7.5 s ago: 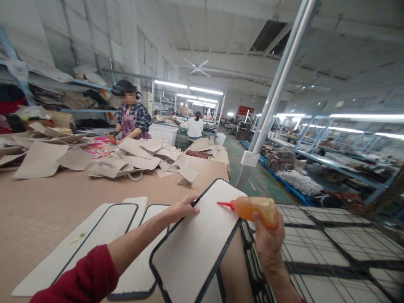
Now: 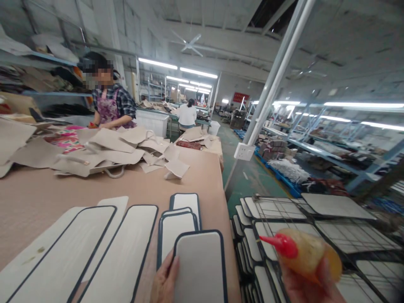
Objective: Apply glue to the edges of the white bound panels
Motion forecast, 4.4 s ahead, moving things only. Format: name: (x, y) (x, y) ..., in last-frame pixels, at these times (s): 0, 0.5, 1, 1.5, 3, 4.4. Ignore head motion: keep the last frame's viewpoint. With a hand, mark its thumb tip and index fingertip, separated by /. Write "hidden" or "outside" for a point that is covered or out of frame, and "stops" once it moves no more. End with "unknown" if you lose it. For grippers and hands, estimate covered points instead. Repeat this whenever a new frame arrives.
glue squeeze bottle with red nozzle: (305, 255) (349, 262) (309, 276) (296, 281) (291, 278) outside
white panel with dark binding: (199, 274) outside outside outside outside (99, 299)
left hand: (180, 256)/(181, 253) (218, 271)/(223, 275) outside outside (181, 261)/(170, 264) (170, 220)/(171, 221)
right hand: (322, 255)/(311, 246) (385, 268)/(342, 226) (339, 288)/(297, 221) (327, 300)/(286, 235) (302, 297)/(284, 241) outside/(315, 278)

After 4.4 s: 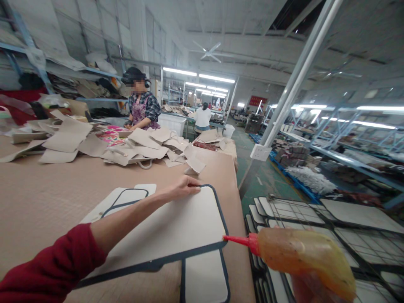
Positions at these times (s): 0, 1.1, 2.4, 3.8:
glue squeeze bottle with red nozzle: (300, 256) (278, 236) (277, 250) (266, 263)
white panel with dark binding: (161, 231) (169, 240) (181, 237) (182, 215)
left hand: (203, 192)/(202, 195) (201, 189)/(194, 190) (199, 178)/(197, 179) (185, 169)/(182, 170)
right hand: (302, 264)/(317, 241) (278, 242)/(289, 225) (280, 252)/(287, 232) (270, 241)/(273, 224)

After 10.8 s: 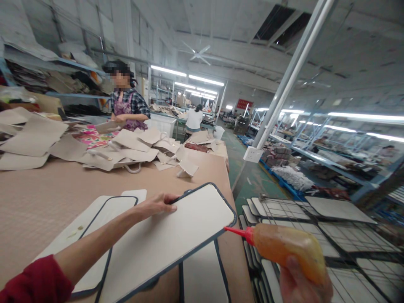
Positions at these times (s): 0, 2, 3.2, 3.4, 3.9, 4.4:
glue squeeze bottle with red nozzle: (285, 247) hidden hidden (270, 210) (247, 248) (261, 237)
white panel with dark binding: (167, 238) (195, 224) (202, 204) (203, 220) (207, 224) (219, 225)
left hand: (179, 212)/(187, 207) (199, 199)/(201, 197) (201, 185)/(202, 184) (205, 193)/(207, 190) (206, 200)/(215, 196) (218, 201)/(227, 194)

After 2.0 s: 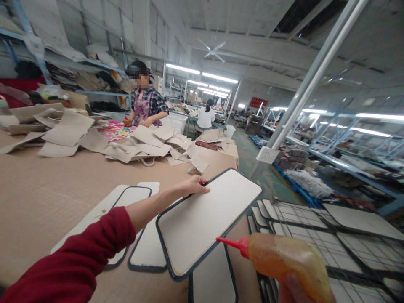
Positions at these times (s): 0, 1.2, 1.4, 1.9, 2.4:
glue squeeze bottle with red nozzle: hidden hidden (287, 211) (260, 246) (275, 237)
white panel with dark binding: (207, 217) (214, 200) (214, 214) (219, 219) (231, 221)
left hand: (212, 194)/(214, 192) (214, 182)/(215, 180) (218, 189)/(220, 186) (218, 196)/(227, 193) (231, 198)/(239, 192)

